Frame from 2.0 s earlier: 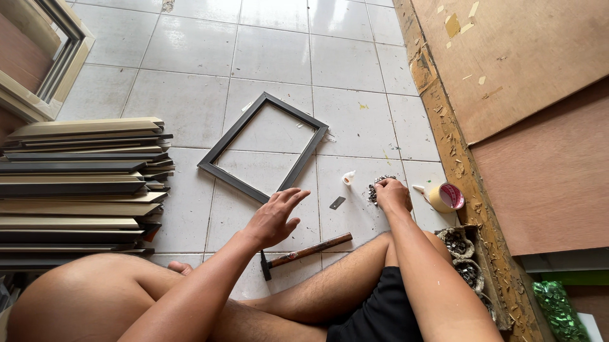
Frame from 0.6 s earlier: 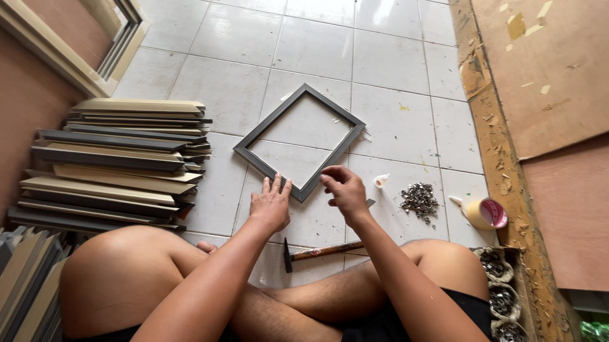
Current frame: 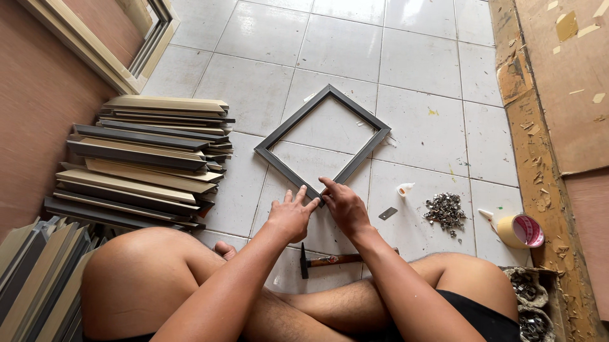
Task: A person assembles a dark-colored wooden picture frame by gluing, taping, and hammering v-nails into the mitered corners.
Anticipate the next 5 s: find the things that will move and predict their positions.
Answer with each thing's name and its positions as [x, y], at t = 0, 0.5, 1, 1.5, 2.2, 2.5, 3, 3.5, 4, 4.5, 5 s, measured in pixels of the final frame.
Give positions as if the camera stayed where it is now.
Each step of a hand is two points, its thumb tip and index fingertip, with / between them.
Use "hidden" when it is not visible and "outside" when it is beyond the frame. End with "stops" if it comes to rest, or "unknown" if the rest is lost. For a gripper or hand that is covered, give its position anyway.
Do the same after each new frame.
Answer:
hammer with wooden handle: [339, 259] [339, 259] [339, 259] [339, 259] [355, 242] [358, 212] [359, 221] [354, 226] [356, 224] [360, 229] [357, 236]
left hand: [299, 224]/[316, 201] [298, 225]/[319, 207] [299, 227]/[322, 206] [298, 226]/[321, 208] [295, 224]/[317, 209] [297, 227]/[320, 210] [302, 226]/[322, 210] [304, 223]/[323, 208] [304, 224]/[323, 206] [316, 212]/[319, 210] [336, 223]/[356, 204]
right hand: [326, 196]/[320, 178] [325, 198]/[319, 178] [325, 199]/[318, 176] [326, 199]/[323, 175] [337, 253]/[334, 247] [348, 213]/[344, 189] [343, 212]/[334, 190] [340, 218]/[330, 198] [343, 215]/[333, 193] [345, 229]/[342, 223] [422, 205]/[419, 199]

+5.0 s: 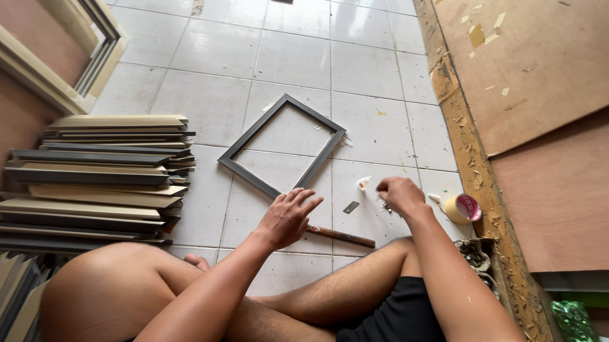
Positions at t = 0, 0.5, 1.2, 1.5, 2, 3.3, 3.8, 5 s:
hammer with wooden handle: [328, 234] [328, 234] [328, 234] [328, 234] [328, 234] [322, 227] [338, 218] [323, 210]
left hand: [304, 219]/[320, 199] [303, 217]/[321, 195] [278, 221]/[280, 190] [276, 220]/[280, 188] [276, 221]/[280, 187] [275, 222]/[280, 191] [274, 229]/[285, 199] [270, 219]/[282, 197]
right hand: [379, 194]/[376, 189] [386, 185]/[387, 186] [290, 177]/[296, 177] [290, 182]/[298, 184] [292, 195]/[287, 188] [304, 228]/[300, 208] [321, 214]/[322, 206] [308, 199]/[301, 179]

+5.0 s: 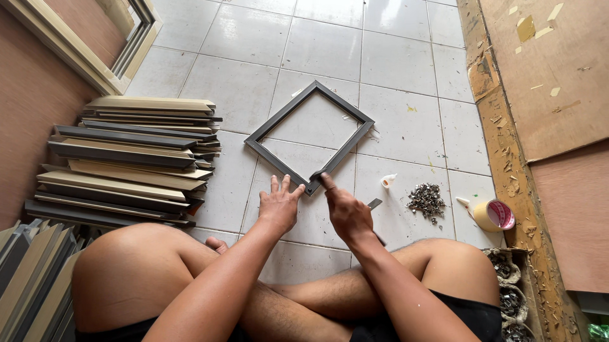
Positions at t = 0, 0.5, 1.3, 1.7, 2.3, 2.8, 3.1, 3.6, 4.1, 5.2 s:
dark gray picture frame: [309, 137] [309, 137] [309, 137] [302, 146] [298, 155] [306, 154] [304, 141] [293, 133] stops
hammer with wooden handle: [346, 207] [346, 211] [357, 220] [313, 265] stops
left hand: [289, 210]/[302, 189] [289, 205]/[302, 189] [306, 192]/[309, 182] [310, 194]/[298, 182] [312, 200]/[309, 183] [267, 170]/[279, 165] [302, 159]/[289, 175] [298, 168]/[291, 166] stops
right hand: [329, 193]/[323, 172] [326, 196]/[318, 177] [329, 196]/[334, 216] [336, 187]/[330, 192] [314, 207]/[309, 216] [366, 173]/[351, 185] [345, 173]/[332, 180] [331, 184]/[334, 183] [327, 181]/[319, 205] [339, 172]/[335, 171]

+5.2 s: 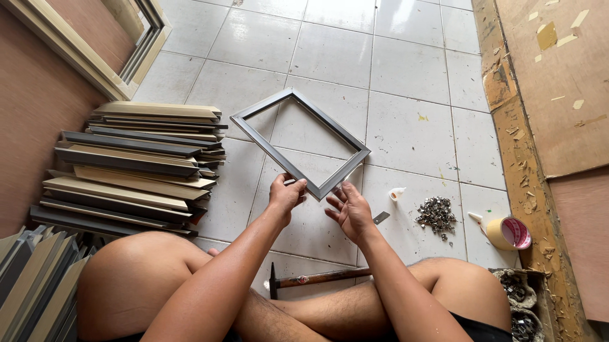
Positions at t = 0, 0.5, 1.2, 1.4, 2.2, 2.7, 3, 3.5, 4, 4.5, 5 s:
hammer with wooden handle: [317, 278] [317, 278] [317, 278] [317, 278] [317, 278] [317, 278] [317, 278] [317, 278] [317, 278] [314, 279] [353, 220]
left hand: [306, 180]/[296, 175] [326, 206]/[319, 213] [341, 227]/[356, 203] [339, 228]/[353, 203] [309, 230]/[312, 198] [308, 229]/[315, 197] [309, 227]/[316, 200] [309, 228]/[315, 204] [309, 228]/[316, 204] [289, 231]/[290, 228] [292, 203]/[300, 191]
right hand: [344, 183]/[340, 182] [325, 189]/[317, 208] [424, 223]/[419, 215] [422, 223]/[417, 215] [335, 201]/[338, 197] [349, 199]/[345, 191] [333, 207]/[328, 202] [319, 194]/[319, 180] [319, 193]/[318, 177] [304, 288]/[296, 270] [339, 221]/[342, 216]

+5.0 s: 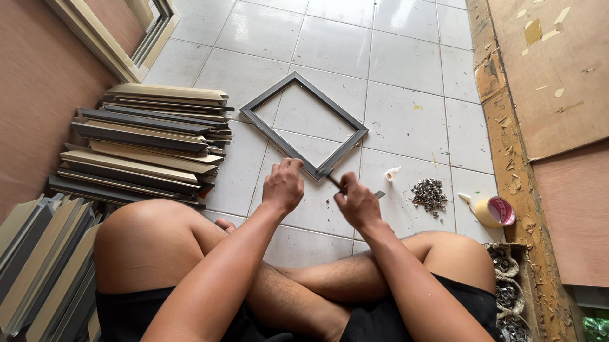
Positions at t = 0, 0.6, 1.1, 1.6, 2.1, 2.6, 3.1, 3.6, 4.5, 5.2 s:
hammer with wooden handle: [351, 197] [352, 182] [347, 193] [346, 195] [369, 191] [367, 184] stops
small metal v-nail: [327, 201] [327, 201] [327, 201] [327, 201] [327, 201] [327, 200] [321, 169] [322, 171] [321, 173] hidden
left hand: [295, 177]/[302, 166] [308, 201]/[319, 182] [309, 201]/[318, 182] [308, 201]/[318, 182] [306, 197]/[317, 179] [306, 193]/[314, 176] [306, 194]/[319, 178] [308, 195]/[318, 179] [308, 200]/[319, 178] [308, 202]/[318, 180]
right hand: [338, 193]/[341, 189] [342, 175]/[337, 151] [335, 181]/[328, 160] [335, 181]/[327, 161] [360, 181]/[363, 174] [328, 198]/[327, 198] [320, 168]/[320, 164] [325, 170]/[323, 151] [325, 172]/[323, 155] [336, 170]/[337, 152]

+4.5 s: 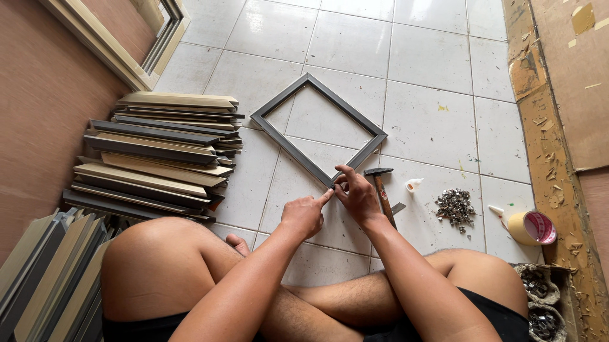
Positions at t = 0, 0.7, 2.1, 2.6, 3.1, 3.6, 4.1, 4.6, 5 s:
dark gray picture frame: [319, 129] [319, 129] [319, 129] [319, 129] [319, 129] [307, 124] [321, 123] [322, 118] [316, 114]
hammer with wooden handle: [383, 199] [383, 199] [361, 208] [360, 208] [360, 213] [383, 210] [378, 202] stops
left hand: [319, 216]/[331, 191] [319, 217]/[330, 193] [318, 217]/[330, 196] [318, 216]/[330, 195] [321, 215]/[335, 192] [339, 191]/[335, 172] [313, 196]/[320, 172] [276, 167]/[290, 165] [311, 152]/[301, 167]
right hand: [338, 186]/[335, 168] [350, 185]/[350, 165] [347, 200]/[346, 173] [346, 199]/[345, 172] [344, 200]/[338, 177] [370, 201]/[384, 182] [361, 192]/[358, 186] [361, 172]/[359, 178] [340, 166]/[336, 187]

